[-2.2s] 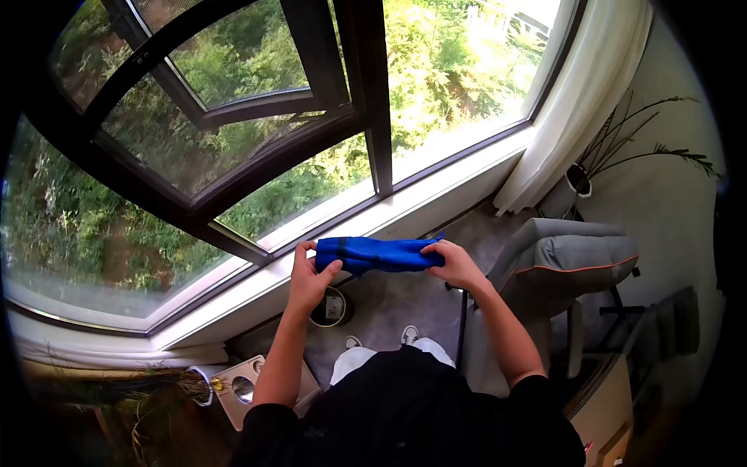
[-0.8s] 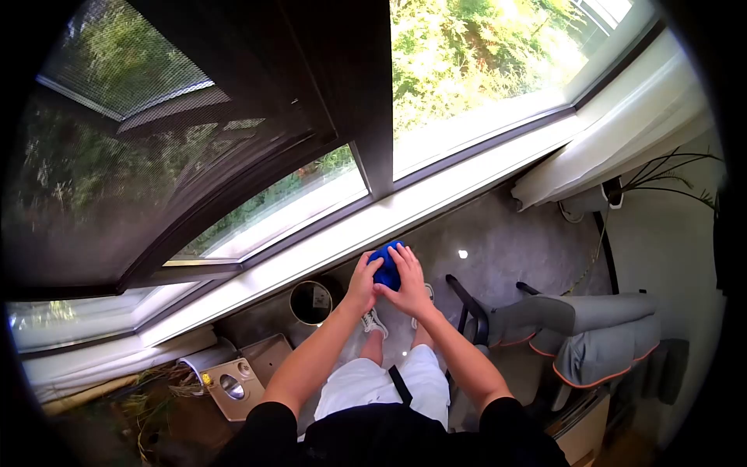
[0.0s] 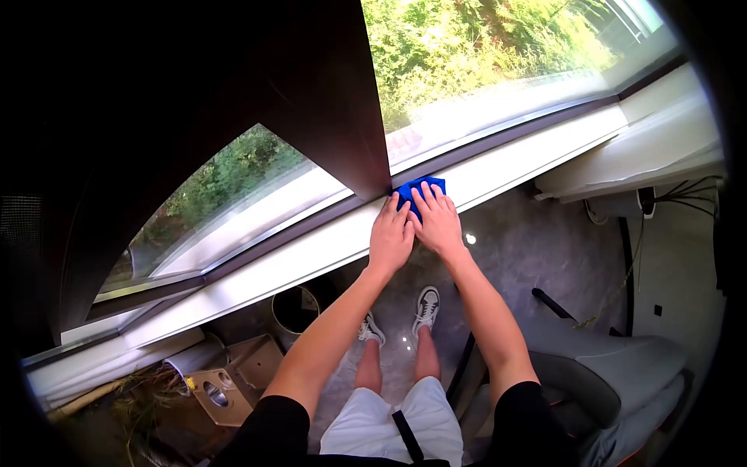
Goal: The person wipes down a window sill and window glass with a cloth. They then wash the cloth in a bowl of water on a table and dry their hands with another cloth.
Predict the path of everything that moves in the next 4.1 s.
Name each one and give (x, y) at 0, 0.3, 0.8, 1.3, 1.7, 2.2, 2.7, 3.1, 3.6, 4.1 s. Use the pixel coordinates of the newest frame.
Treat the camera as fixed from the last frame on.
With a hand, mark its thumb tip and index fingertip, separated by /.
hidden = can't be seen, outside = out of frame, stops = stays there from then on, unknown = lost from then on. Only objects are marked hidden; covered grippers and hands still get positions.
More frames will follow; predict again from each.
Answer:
blue cloth: (419, 195) (416, 196) (388, 205) (366, 216) (342, 227) (321, 238) (358, 221) (321, 241) (274, 267) (245, 281)
left hand: (410, 224)/(405, 199) (417, 223)/(414, 200) (385, 235)/(380, 212) (358, 246)/(355, 224) (332, 257)/(331, 235) (317, 266)/(314, 244) (353, 247)/(349, 226) (313, 264)/(311, 245) (270, 288)/(264, 270) (242, 299)/(236, 283)
right hand: (412, 215)/(417, 190) (419, 213)/(420, 189) (387, 226)/(388, 203) (360, 237)/(362, 214) (334, 248)/(338, 226) (320, 261)/(321, 235) (356, 238)/(358, 215) (317, 257)/(318, 235) unknown

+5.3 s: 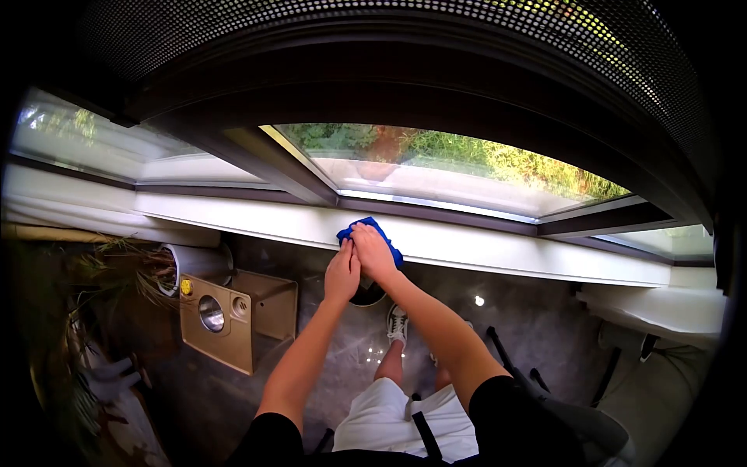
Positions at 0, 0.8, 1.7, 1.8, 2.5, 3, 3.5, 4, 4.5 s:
blue cloth: (369, 238) (552, 312) (641, 428) (638, 433) (633, 443) outside outside outside hidden
grey armchair with orange piping: (572, 423) (572, 423) (556, 446) (564, 460) (564, 457) outside outside outside hidden
left hand: (354, 257)/(350, 243) (559, 338)/(538, 287) (640, 433)/(643, 425) (636, 441)/(636, 433) (624, 457)/(627, 444) outside outside outside unknown
right hand: (354, 245)/(353, 233) (561, 342)/(553, 305) (519, 452)/(512, 440) (499, 448)/(485, 435) (473, 449)/(470, 437) outside/(443, 466) outside outside/(446, 456) unknown

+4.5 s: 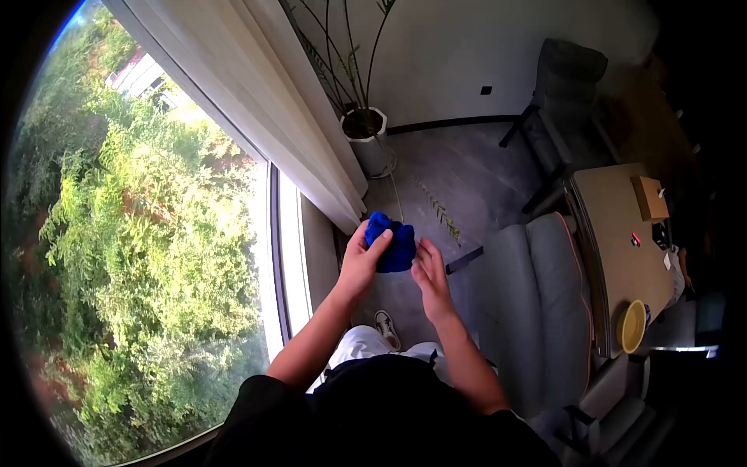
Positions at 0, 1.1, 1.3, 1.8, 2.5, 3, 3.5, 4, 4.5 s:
blue cloth: (391, 244) (204, 212) (191, 233) (171, 304) (130, 377) (152, 340) (118, 358) (136, 374) (157, 367)
left hand: (388, 231)/(389, 220) (198, 210)/(193, 217) (187, 248)/(183, 259) (169, 305)/(157, 312) (133, 404)/(133, 404) (105, 379)/(104, 354) (111, 369)/(99, 365) (130, 382)/(112, 380) (126, 398)/(116, 396)
right hand: (419, 261)/(419, 241) (201, 202)/(194, 205) (185, 200)/(182, 211) (147, 310)/(145, 311) (108, 341)/(95, 336) (130, 289)/(140, 327) (169, 308)/(183, 350) (179, 300)/(200, 360) (169, 306)/(171, 323)

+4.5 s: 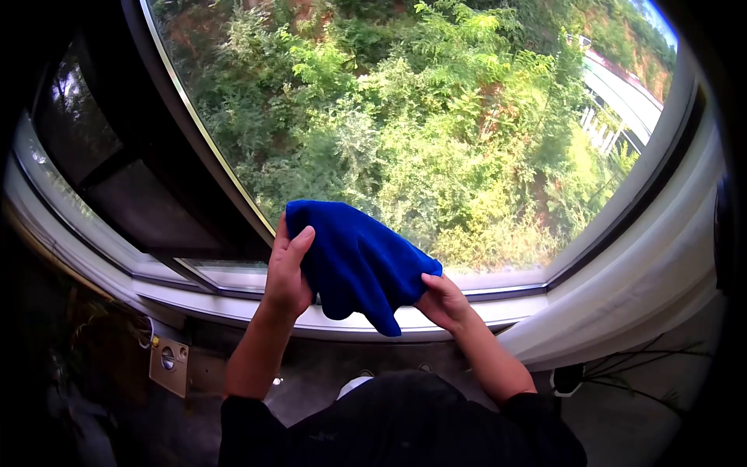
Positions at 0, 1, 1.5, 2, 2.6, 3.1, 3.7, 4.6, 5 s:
blue cloth: (356, 263) (404, 262) (431, 226) (423, 229) (411, 242) (392, 260) (303, 171) (218, 52) (223, 51)
left hand: (312, 230)/(311, 204) (321, 242)/(311, 236) (343, 218)/(335, 214) (401, 193)/(390, 195) (388, 206)/(394, 192) (368, 216)/(377, 204) (269, 138)/(259, 130) (221, 50)/(202, 26) (228, 52)/(197, 25)
right hand: (424, 273)/(403, 257) (483, 248)/(480, 235) (503, 200)/(504, 196) (433, 203)/(444, 206) (444, 230)/(446, 202) (434, 272)/(436, 253) (343, 121)/(346, 106) (231, 55)/(220, 23) (229, 54)/(227, 18)

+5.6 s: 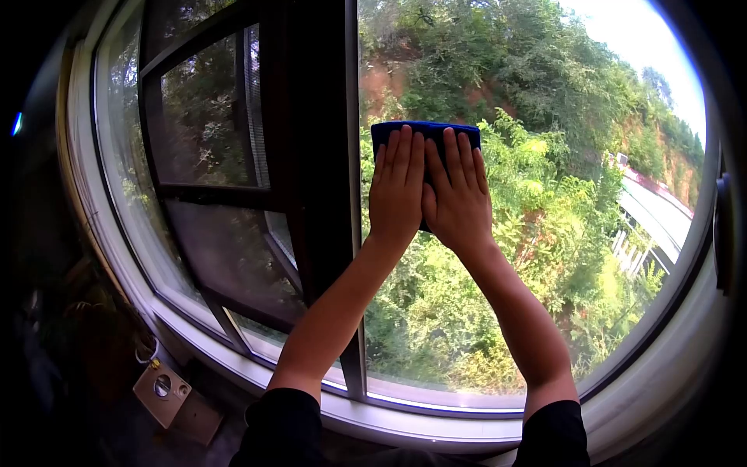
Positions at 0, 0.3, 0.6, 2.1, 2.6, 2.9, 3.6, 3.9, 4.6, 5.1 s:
blue cloth: (426, 166) (421, 159) (407, 134) (538, 178) (537, 179) (572, 188) (532, 189) (452, 186) (514, 193) (615, 203)
left hand: (427, 173)/(418, 138) (424, 160)/(409, 122) (412, 135)/(393, 97) (536, 181)/(530, 142) (529, 186)/(523, 146) (573, 193)/(565, 153) (533, 198)/(526, 156) (451, 193)/(438, 155) (513, 198)/(502, 161) (616, 208)/(614, 174)
right hand: (428, 182)/(432, 143) (421, 171)/(428, 131) (408, 142)/(414, 105) (542, 189)/(550, 156) (527, 201)/(549, 157) (567, 201)/(586, 165) (525, 202)/(552, 168) (444, 201)/(471, 162) (509, 211)/(532, 174) (615, 213)/(628, 183)

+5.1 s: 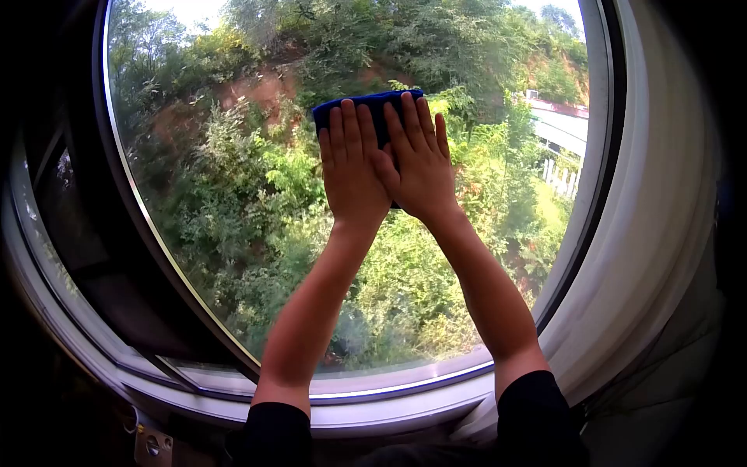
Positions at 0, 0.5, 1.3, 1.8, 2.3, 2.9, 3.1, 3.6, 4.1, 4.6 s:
blue cloth: (376, 140) (391, 139) (426, 130) (468, 130) (471, 130) (490, 150) (492, 150) (540, 151) stops
white curtain: (648, 222) (648, 222) (648, 222) (648, 222) (648, 222) (648, 222) (672, 221) (663, 225) (677, 228) (685, 246)
left hand: (387, 144)/(360, 107) (402, 151)/(379, 109) (434, 144)/(412, 104) (477, 141)/(457, 106) (476, 143)/(458, 104) (493, 145)/(494, 127) (494, 145)/(496, 127) (542, 151)/(544, 136) stops
right hand: (375, 152)/(391, 107) (395, 154)/(409, 109) (431, 153)/(439, 109) unknown

